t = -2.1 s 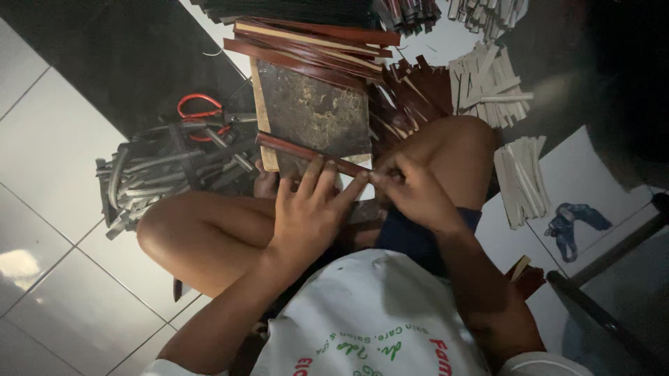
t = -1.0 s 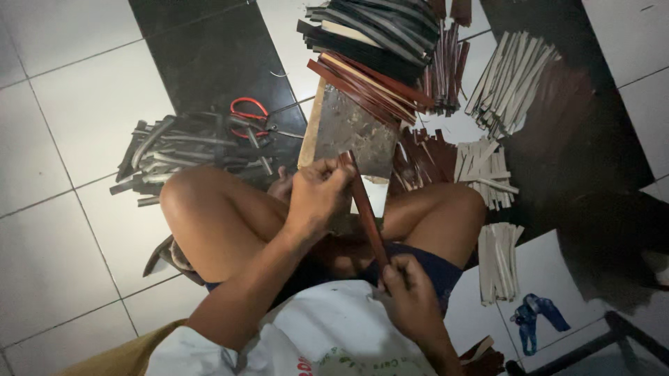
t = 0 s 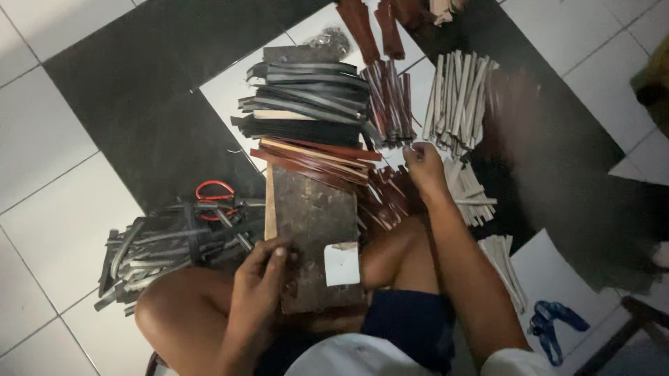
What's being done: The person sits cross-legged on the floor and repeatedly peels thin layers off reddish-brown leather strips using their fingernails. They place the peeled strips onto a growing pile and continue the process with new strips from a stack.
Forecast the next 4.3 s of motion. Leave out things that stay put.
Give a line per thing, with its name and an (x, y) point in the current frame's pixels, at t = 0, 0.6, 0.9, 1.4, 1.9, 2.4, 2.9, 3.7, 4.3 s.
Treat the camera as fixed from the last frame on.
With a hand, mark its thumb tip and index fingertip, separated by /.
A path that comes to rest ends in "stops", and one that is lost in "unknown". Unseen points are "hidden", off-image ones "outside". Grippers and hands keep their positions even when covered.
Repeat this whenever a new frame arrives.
dark grey strip: hidden (291, 93) (304, 194) (310, 238) (311, 242) (332, 262) hidden hidden hidden
reddish-brown leather strip: hidden hidden hidden hidden (289, 153) (325, 237) (304, 238) (303, 240) (310, 245)
left hand: (281, 251)/(290, 244) (280, 239)/(284, 233) (267, 235)/(255, 214) (305, 260)/(300, 236) (295, 251)/(289, 228) (307, 261)/(303, 236) (279, 252)/(277, 231) (279, 251)/(280, 222) (274, 252)/(281, 224)
right hand: (398, 130)/(407, 126) (327, 106)/(332, 97) (343, 223)/(348, 215) (279, 172)/(277, 153) (261, 162)/(254, 153) (323, 237)/(321, 224) (315, 238)/(318, 233) (311, 235)/(314, 234) (321, 246)/(332, 247)

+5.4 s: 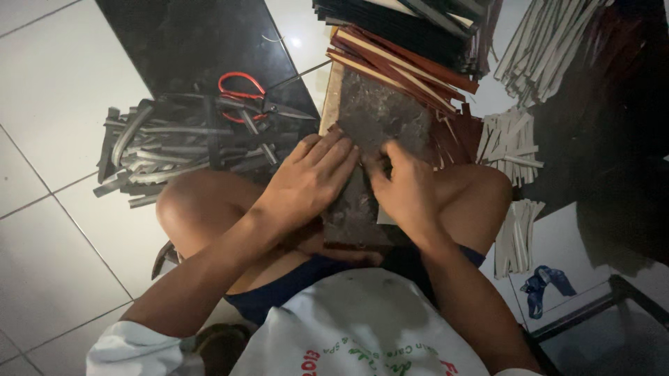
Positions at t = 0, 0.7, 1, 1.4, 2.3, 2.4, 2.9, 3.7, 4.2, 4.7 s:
reddish-brown leather strip: (364, 164) (374, 174) (373, 172) (371, 172) (371, 176) (370, 175) (370, 178) (365, 177) (370, 181) (377, 199)
left hand: (337, 176)/(354, 146) (340, 176)/(360, 152) (351, 190)/(361, 163) (355, 195)/(372, 169) (368, 213)/(381, 188) (376, 215)/(392, 193) (380, 226)/(399, 200) (379, 231)/(399, 208) (373, 227)/(401, 206) (404, 242)/(406, 237)
right hand: (366, 157)/(379, 157) (386, 185)/(398, 181) (385, 185)/(398, 185) (385, 189)/(400, 190) (402, 208)/(414, 208) (401, 209)/(414, 211) (413, 218)/(416, 217) (401, 217)/(409, 211) (415, 219)/(410, 211) (421, 259)/(412, 249)

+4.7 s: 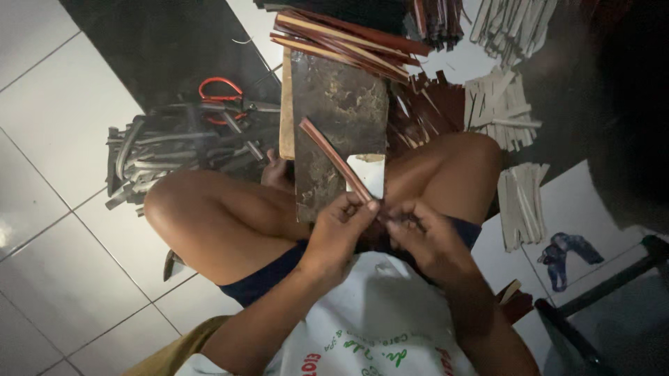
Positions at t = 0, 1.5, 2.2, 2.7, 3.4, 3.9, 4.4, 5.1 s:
reddish-brown leather strip: (344, 170) outside hidden hidden hidden hidden hidden hidden
dark grey strip: hidden hidden outside (325, 142) (339, 154) (335, 154) hidden hidden
reddish-brown leather strip: hidden hidden hidden hidden (329, 21) (339, 144) (330, 146) (329, 147)
left hand: (374, 209)/(378, 205) (299, 157)/(304, 144) (304, 147)/(308, 140) (289, 136)/(269, 106) (301, 139)/(294, 125) (300, 139)/(287, 130) (293, 138)/(288, 128) (300, 131)/(289, 129)
right hand: (395, 225)/(388, 217) outside outside (356, 159)/(358, 145) (343, 22)/(343, 18) (347, 142)/(346, 144) (338, 144)/(343, 150) (339, 149)/(345, 150)

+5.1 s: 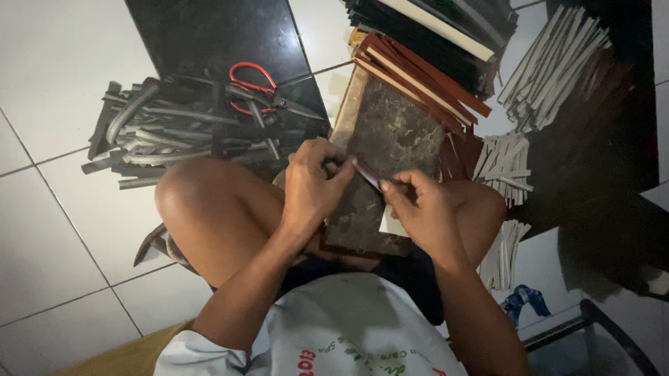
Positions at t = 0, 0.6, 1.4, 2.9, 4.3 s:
left hand: (353, 161)/(342, 156) (350, 176)/(362, 163) (347, 195)/(362, 170) (372, 219)/(389, 193) (387, 238)/(405, 216)
right hand: (384, 187)/(387, 188) (391, 196)/(398, 194) (373, 181)/(388, 180) (397, 211)/(404, 212) (428, 223)/(423, 219)

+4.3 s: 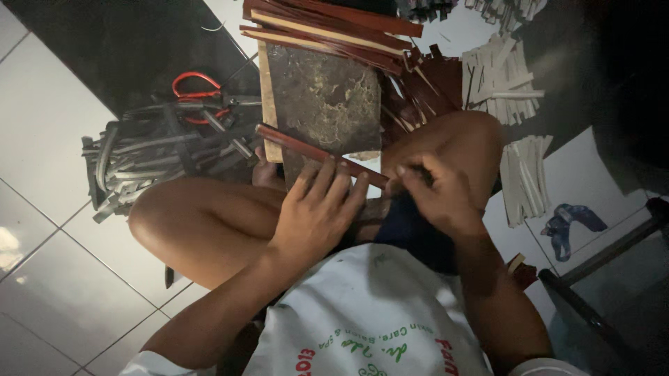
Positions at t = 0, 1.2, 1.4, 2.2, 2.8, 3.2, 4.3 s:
reddish-brown leather strip: (324, 157) (346, 171) (368, 187) outside hidden hidden hidden
left hand: (350, 201)/(362, 172) (364, 191)/(364, 192) (348, 169)/(346, 175) (339, 121)/(346, 104) (319, 134)/(320, 122) (318, 147)/(319, 135) (278, 135)/(278, 120)
right hand: (399, 170)/(397, 166) (399, 221)/(392, 222) (417, 241)/(413, 241) outside outside outside (380, 66)/(382, 54)

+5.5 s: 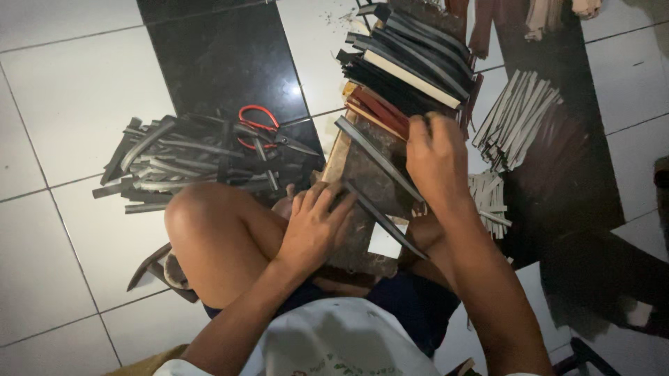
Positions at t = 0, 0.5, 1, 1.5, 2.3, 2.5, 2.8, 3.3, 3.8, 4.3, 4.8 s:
dark grey strip: (385, 222) (366, 216) hidden hidden hidden hidden hidden hidden hidden hidden hidden
reddish-brown leather strip: (395, 117) (375, 213) (371, 210) (370, 209) (375, 216) (375, 216) (374, 216) (375, 219) (364, 205) stops
left hand: (349, 218)/(353, 193) (343, 217)/(347, 193) (340, 217)/(348, 193) (340, 217)/(351, 189) (340, 216)/(350, 193) (346, 220)/(356, 196) (342, 224)/(359, 201) (350, 228)/(365, 203) (339, 220)/(357, 195) (345, 221)/(362, 198) (357, 234)/(375, 211)
right hand: (416, 133)/(414, 120) (386, 219)/(385, 216) (382, 216)/(383, 219) (378, 213)/(380, 219) (384, 225)/(391, 223) (382, 224)/(390, 224) (383, 226)/(390, 226) (378, 226)/(388, 222) (372, 214)/(383, 208) (385, 227)/(390, 223) (386, 231)/(391, 226)

